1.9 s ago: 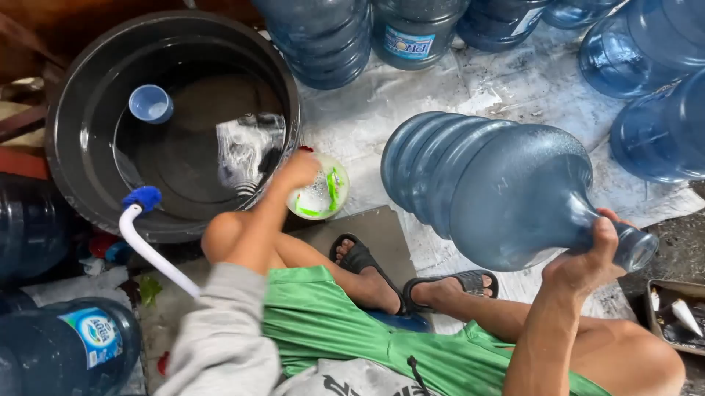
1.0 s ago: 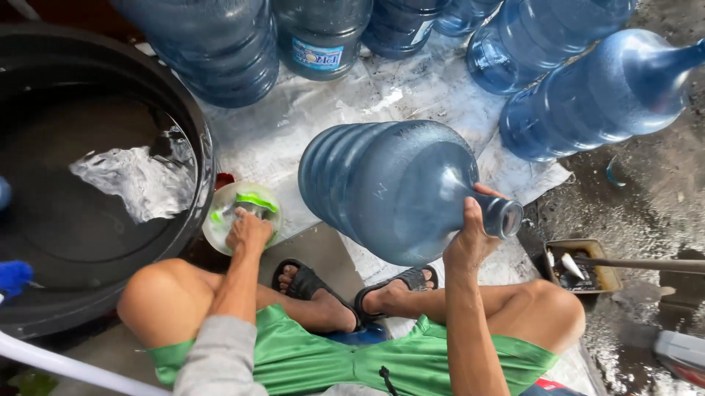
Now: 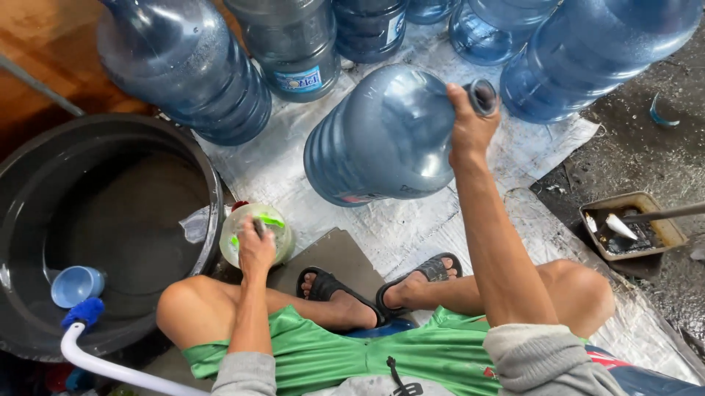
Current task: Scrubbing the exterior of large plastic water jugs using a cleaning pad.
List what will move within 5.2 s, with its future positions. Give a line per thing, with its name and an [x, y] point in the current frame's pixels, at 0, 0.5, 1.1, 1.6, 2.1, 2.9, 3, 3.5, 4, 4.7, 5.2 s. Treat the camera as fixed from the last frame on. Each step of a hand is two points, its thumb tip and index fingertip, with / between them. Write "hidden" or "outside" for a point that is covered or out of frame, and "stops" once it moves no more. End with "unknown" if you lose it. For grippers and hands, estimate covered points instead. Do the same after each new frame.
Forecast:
large blue plastic water jug: [388, 134] [382, 158] [392, 168] [389, 171] [387, 166] [397, 157] [393, 165] [400, 171] [413, 181] [423, 170] [410, 171]
small dark scrub brush: [259, 228] [326, 178] [369, 194] [369, 191] [372, 169] [368, 202] [349, 151] [352, 140] [370, 157] [398, 221] [389, 196]
left hand: [267, 228]/[250, 217] [346, 185]/[315, 152] [382, 197]/[358, 160] [388, 191]/[369, 157] [385, 170]/[380, 140] [383, 198]/[357, 172] [361, 153]/[338, 123] [368, 147]/[346, 117] [381, 166]/[365, 133] [413, 228]/[395, 193] [410, 207]/[410, 176]
right hand: [449, 85]/[466, 90] [443, 126]/[460, 118] [471, 155]/[483, 141] [462, 164]/[475, 147] [448, 161]/[462, 147] [452, 145]/[467, 139] [444, 165]/[462, 156] [455, 174]/[471, 165] [490, 176]/[509, 171] [508, 161]/[514, 160] [483, 161]/[490, 153]

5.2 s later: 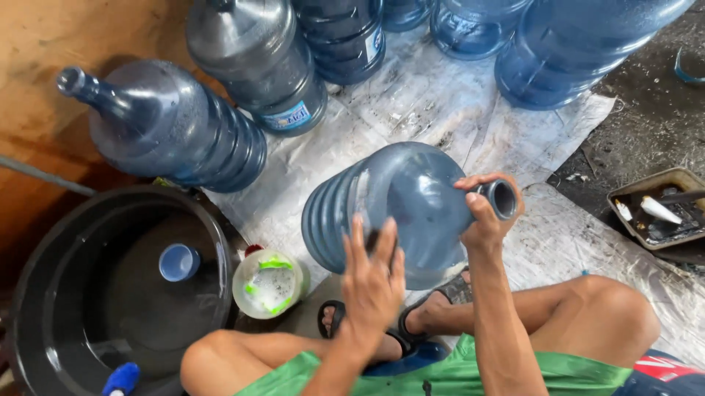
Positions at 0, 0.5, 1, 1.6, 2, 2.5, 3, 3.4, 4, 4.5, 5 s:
large blue plastic water jug: [397, 212] [381, 207] [385, 216] [396, 234] [396, 238] [409, 233] [421, 224] [417, 204] [415, 208] [368, 215] [359, 218]
small dark scrub brush: [377, 244] [363, 232] [344, 205] [350, 236] [362, 268] [381, 284] [381, 277] [370, 225] [388, 205] [325, 223] [324, 234]
left hand: [401, 251]/[394, 221] [386, 233]/[393, 204] [363, 212]/[326, 177] [363, 248]/[338, 212] [383, 276]/[341, 235] [411, 305]/[352, 260] [392, 292]/[378, 269] [379, 242]/[373, 219] [389, 225]/[398, 204] [334, 249]/[336, 226] [338, 247]/[340, 230]
right hand: [471, 193]/[479, 182] [425, 183]/[441, 177] [434, 192]/[449, 180] [495, 221]/[503, 205] [490, 220]/[501, 210] [511, 210]/[517, 193] [489, 190]/[498, 169] [443, 136]/[449, 123] [419, 146]/[427, 137] [325, 208]/[347, 168] [339, 208]/[347, 165]

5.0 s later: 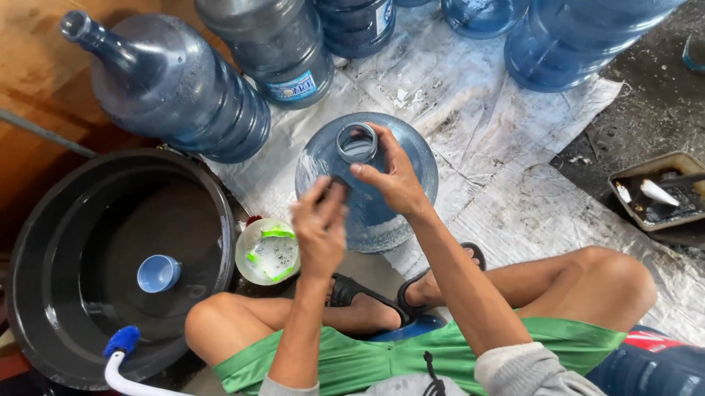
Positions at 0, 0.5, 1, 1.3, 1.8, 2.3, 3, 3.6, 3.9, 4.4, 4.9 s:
small dark scrub brush: [333, 194] [360, 206] [374, 210] [392, 176] [398, 189] [396, 203] [427, 183] [393, 199] [392, 201] [407, 137] [398, 114]
left hand: [346, 208]/[349, 189] [339, 208]/[354, 196] [378, 166]/[355, 134] [383, 157]/[364, 129] [379, 155]/[357, 131] [375, 152]/[350, 129] [379, 153]/[355, 134] [375, 160]/[349, 143] [382, 160]/[346, 133] [330, 158]/[327, 129] [323, 150]/[338, 139]
right hand: [349, 166]/[358, 124] [344, 240]/[362, 203] [347, 225]/[383, 201] [370, 205]/[397, 165] [374, 227]/[396, 180] [373, 244]/[391, 192] [400, 214]/[438, 174] [374, 242]/[391, 193] [378, 247]/[386, 191] [389, 164]/[400, 122] [384, 130]/[393, 99]

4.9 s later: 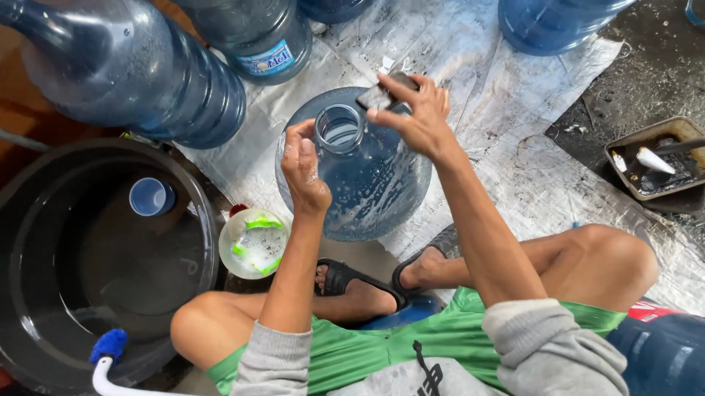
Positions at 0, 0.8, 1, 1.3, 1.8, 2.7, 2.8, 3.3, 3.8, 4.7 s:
large blue plastic water jug: [354, 163] [347, 162] [354, 163] [356, 165] [360, 161] [363, 162] [362, 163] [365, 164] [373, 161] [380, 164]
small dark scrub brush: [387, 93] [396, 158] [401, 111] [403, 112] [404, 121] [425, 159] [384, 205] [441, 185] [436, 205] [433, 200]
left hand: [303, 141]/[320, 126] [295, 140]/[323, 133] [298, 140]/[322, 136] [302, 140]/[326, 139] [310, 141]/[332, 126] [313, 150]/[326, 132] [324, 155]/[327, 131] [322, 155]/[324, 130] [365, 141]/[338, 125] [368, 137]/[349, 125]
right hand: [371, 114]/[380, 76] [388, 209]/[382, 147] [392, 148]/[396, 96] [384, 144]/[389, 97] [379, 154]/[397, 99] [404, 192]/[427, 145] [369, 246]/[370, 196] [418, 209]/[453, 168] [421, 216]/[448, 192] [421, 211]/[439, 183]

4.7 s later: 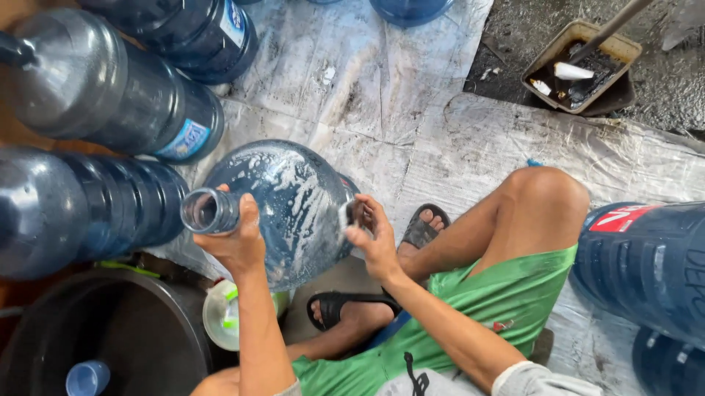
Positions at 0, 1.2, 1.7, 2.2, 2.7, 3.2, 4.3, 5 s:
large blue plastic water jug: [275, 213] [275, 218] [269, 219] [266, 219] [254, 226] [243, 228] [252, 222] [238, 244]
small dark scrub brush: [352, 217] [331, 183] [345, 193] [328, 163] [306, 164] [322, 171] [332, 210] [323, 200]
left hand: [250, 196]/[229, 194] [251, 197]/[221, 198] [240, 200]/[218, 201] [246, 193]/[216, 192] [247, 197]/[211, 195] [233, 201]/[201, 197] [242, 198]/[188, 201] [217, 234]/[197, 224]
right hand: [341, 233]/[356, 196] [320, 210]/[329, 163] [342, 217]/[345, 170] [322, 177]/[324, 142] [301, 197]/[304, 145] [319, 194]/[325, 150] [318, 236]/[337, 187] [320, 199]/[326, 189]

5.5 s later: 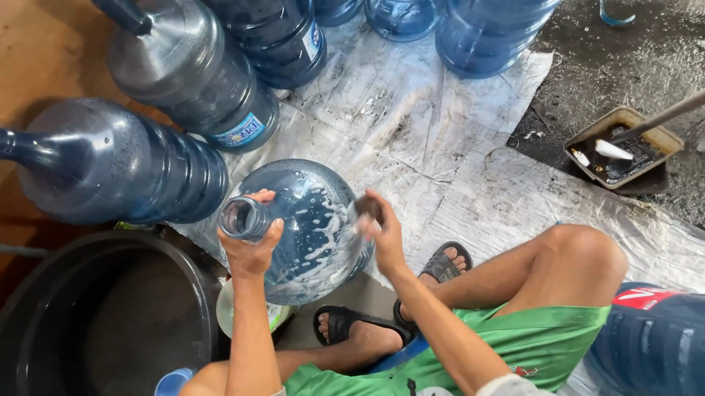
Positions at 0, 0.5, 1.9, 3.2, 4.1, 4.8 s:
large blue plastic water jug: [297, 231] [295, 231] [299, 231] [317, 243] [319, 212] [328, 206]
small dark scrub brush: [365, 210] [349, 229] [367, 227] [381, 244] [401, 212] [404, 247]
left hand: [286, 216]/[269, 203] [281, 214]/[267, 201] [284, 204]/[231, 195] [292, 224]/[270, 219] [308, 174]/[268, 181] [330, 173]/[283, 173]
right hand: [358, 222]/[367, 191] [330, 264]/[351, 209] [369, 240]/[371, 216] [367, 266]/[389, 224] [408, 214]/[407, 202] [414, 224]/[404, 241]

